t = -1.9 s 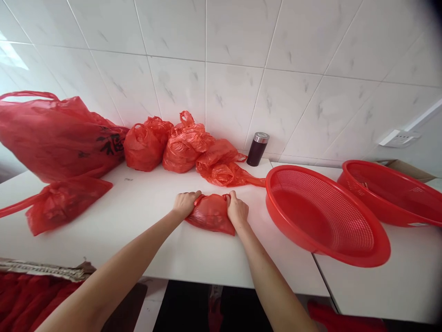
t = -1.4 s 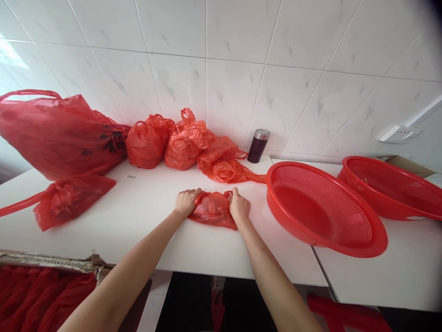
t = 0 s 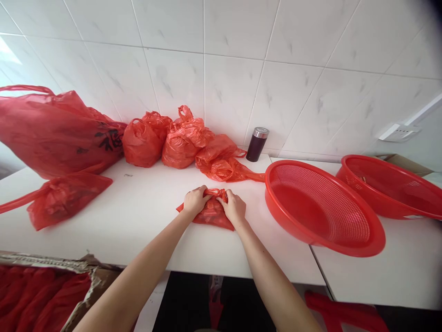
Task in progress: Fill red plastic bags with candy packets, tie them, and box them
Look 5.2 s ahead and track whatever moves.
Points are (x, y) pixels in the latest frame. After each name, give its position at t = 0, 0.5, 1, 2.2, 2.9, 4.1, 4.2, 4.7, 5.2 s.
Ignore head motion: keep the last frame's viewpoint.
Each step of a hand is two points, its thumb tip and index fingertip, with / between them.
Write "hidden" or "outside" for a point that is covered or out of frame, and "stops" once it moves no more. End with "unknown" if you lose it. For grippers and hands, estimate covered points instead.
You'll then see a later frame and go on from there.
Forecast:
small filled red plastic bag: (212, 209) (213, 211) (212, 210) (134, 197) (74, 200) (56, 211) stops
red plastic bag with long handles: (228, 170) (228, 170) (228, 170) (228, 170) (228, 170) (228, 170) (228, 170) (233, 193) (238, 195)
left hand: (210, 194)/(207, 194) (209, 195)/(207, 195) (196, 186)/(200, 192) (151, 171)/(151, 171) (68, 187)/(65, 181) (150, 199)/(150, 192) (174, 207)/(176, 200) (218, 201)/(217, 181) (227, 194)/(224, 187)
right hand: (219, 198)/(225, 198) (219, 198)/(225, 198) (236, 189)/(230, 195) (238, 188)/(239, 191) (230, 190)/(232, 194) (220, 193)/(221, 186) (219, 191)/(221, 181) (222, 223)/(218, 212) (239, 208)/(241, 194)

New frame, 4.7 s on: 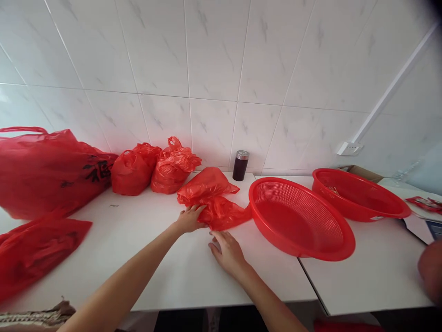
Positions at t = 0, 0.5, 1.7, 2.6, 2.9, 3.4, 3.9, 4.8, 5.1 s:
red plastic bag with long handles: (222, 213) (226, 215) (222, 225) (221, 224) (220, 224) (220, 224) (222, 221) (213, 248) (219, 244)
empty red plastic bag: (207, 184) (207, 184) (215, 179) (210, 139) (217, 145) (216, 177) (217, 174) (213, 173) (213, 173)
left hand: (209, 223)/(207, 203) (216, 215)/(213, 208) (210, 155)/(210, 157) (189, 100)/(195, 101) (215, 110)/(217, 107) (226, 183)/(221, 174) (218, 161)/(216, 160) (212, 239)/(207, 229) (200, 243)/(200, 239)
right hand: (213, 245)/(209, 234) (229, 227)/(230, 213) (232, 232)/(232, 234) (231, 232)/(230, 233) (230, 232)/(230, 232) (231, 233)/(230, 232) (232, 229)/(231, 230) (232, 236)/(231, 232) (247, 235)/(247, 235)

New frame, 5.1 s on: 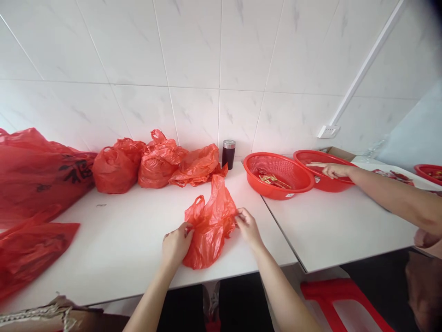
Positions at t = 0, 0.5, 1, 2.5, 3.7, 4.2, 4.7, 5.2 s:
red plastic bag with long handles: (209, 229) (216, 217) (221, 216) (225, 237) (222, 232) (223, 232) (226, 233) (222, 249)
red plastic colander with sticker: (278, 175) (278, 175) (278, 175) (278, 175) (278, 175) (278, 175) (276, 172) (276, 196)
left hand: (191, 230)/(192, 227) (176, 219)/(173, 211) (199, 230)/(196, 210) (191, 229)/(210, 219) (188, 236)/(199, 222) (197, 233)/(205, 222) (195, 235)/(198, 217) (192, 241)/(196, 225)
right hand: (235, 217)/(235, 218) (274, 208)/(273, 206) (223, 243)/(214, 235) (234, 228)/(220, 220) (245, 246)/(229, 215) (233, 234)/(227, 224) (259, 190)/(258, 181) (265, 195)/(265, 182)

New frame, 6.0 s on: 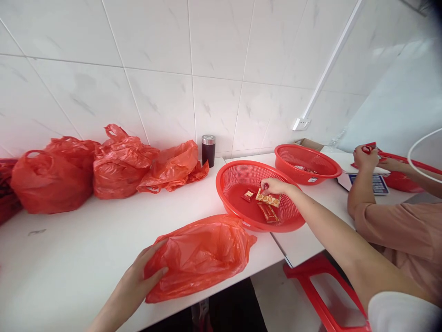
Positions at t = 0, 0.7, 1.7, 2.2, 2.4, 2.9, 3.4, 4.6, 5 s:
red plastic bag with long handles: (199, 257) (211, 265) (195, 243) (193, 246) (193, 246) (196, 244) (189, 253) (162, 223) (141, 269)
yellow and red snack packet: (269, 197) (190, 250) (190, 250) (190, 250) (190, 250) (190, 250) (190, 250) hidden hidden
dark red candy packet: (264, 187) (199, 225) (201, 230) (201, 230) (201, 230) (201, 230) hidden hidden hidden
red and gold candy packets: (269, 213) (269, 213) hidden hidden (259, 201) (239, 194) (166, 254) hidden hidden
left hand: (165, 262)/(167, 239) (179, 267)/(178, 230) (162, 255)/(162, 230) (154, 252)/(144, 234) (149, 253)/(141, 236) (154, 253)/(152, 255) (140, 253)/(144, 259) (66, 191)/(82, 194) (159, 218)/(165, 200)
right hand: (262, 195)/(263, 190) (204, 249)/(202, 245) (236, 209)/(225, 210) (263, 208)/(255, 195) (251, 202)/(247, 188) (230, 200)/(225, 190) (204, 255)/(183, 239) (201, 166)/(203, 165) (124, 190)/(122, 181)

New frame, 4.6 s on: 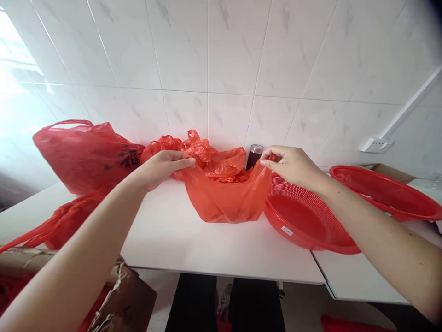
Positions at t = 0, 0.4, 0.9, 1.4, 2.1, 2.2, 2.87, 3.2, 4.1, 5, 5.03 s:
red plastic bag with long handles: (227, 196) (215, 216) (207, 216) (212, 224) (211, 219) (211, 220) (215, 220) (215, 224) (206, 217) (109, 219) (109, 219)
left hand: (196, 159)/(196, 164) (236, 186)/(235, 179) (220, 182)/(219, 195) (203, 193)/(214, 188) (186, 214)/(192, 221) (189, 209)/(194, 217) (201, 205)/(201, 208) (201, 212)/(201, 215) (200, 213)/(200, 201) (164, 228)/(165, 223) (173, 235)/(174, 229)
right hand: (262, 162)/(262, 163) (222, 164)/(219, 160) (221, 193)/(223, 190) (214, 190)/(207, 187) (239, 190)/(234, 196) (237, 190)/(231, 194) (235, 200)/(232, 201) (233, 208)/(230, 207) (220, 193)/(217, 196) (218, 217)/(218, 216) (218, 218)/(217, 217)

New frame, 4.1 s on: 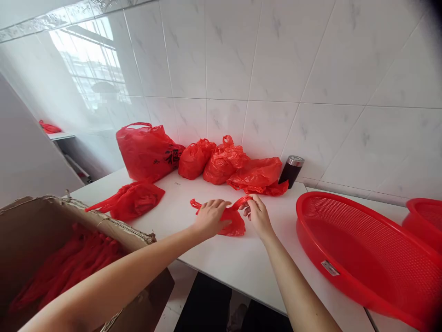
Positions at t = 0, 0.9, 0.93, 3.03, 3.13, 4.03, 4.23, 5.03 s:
red plastic bag with long handles: (231, 222) (151, 203) stops
empty red plastic bag: (257, 174) (257, 174) (257, 174) (257, 174) (259, 168) (272, 226) (262, 242) (257, 246)
red plastic colander: (427, 221) hidden hidden (325, 245) (330, 244) (364, 237) stops
left hand: (227, 217)/(229, 205) (194, 222)/(194, 217) (200, 232)/(201, 226) unknown
right hand: (251, 201)/(246, 203) (244, 226)/(243, 224) (244, 226)/(243, 225) (435, 313)/(422, 298) unknown

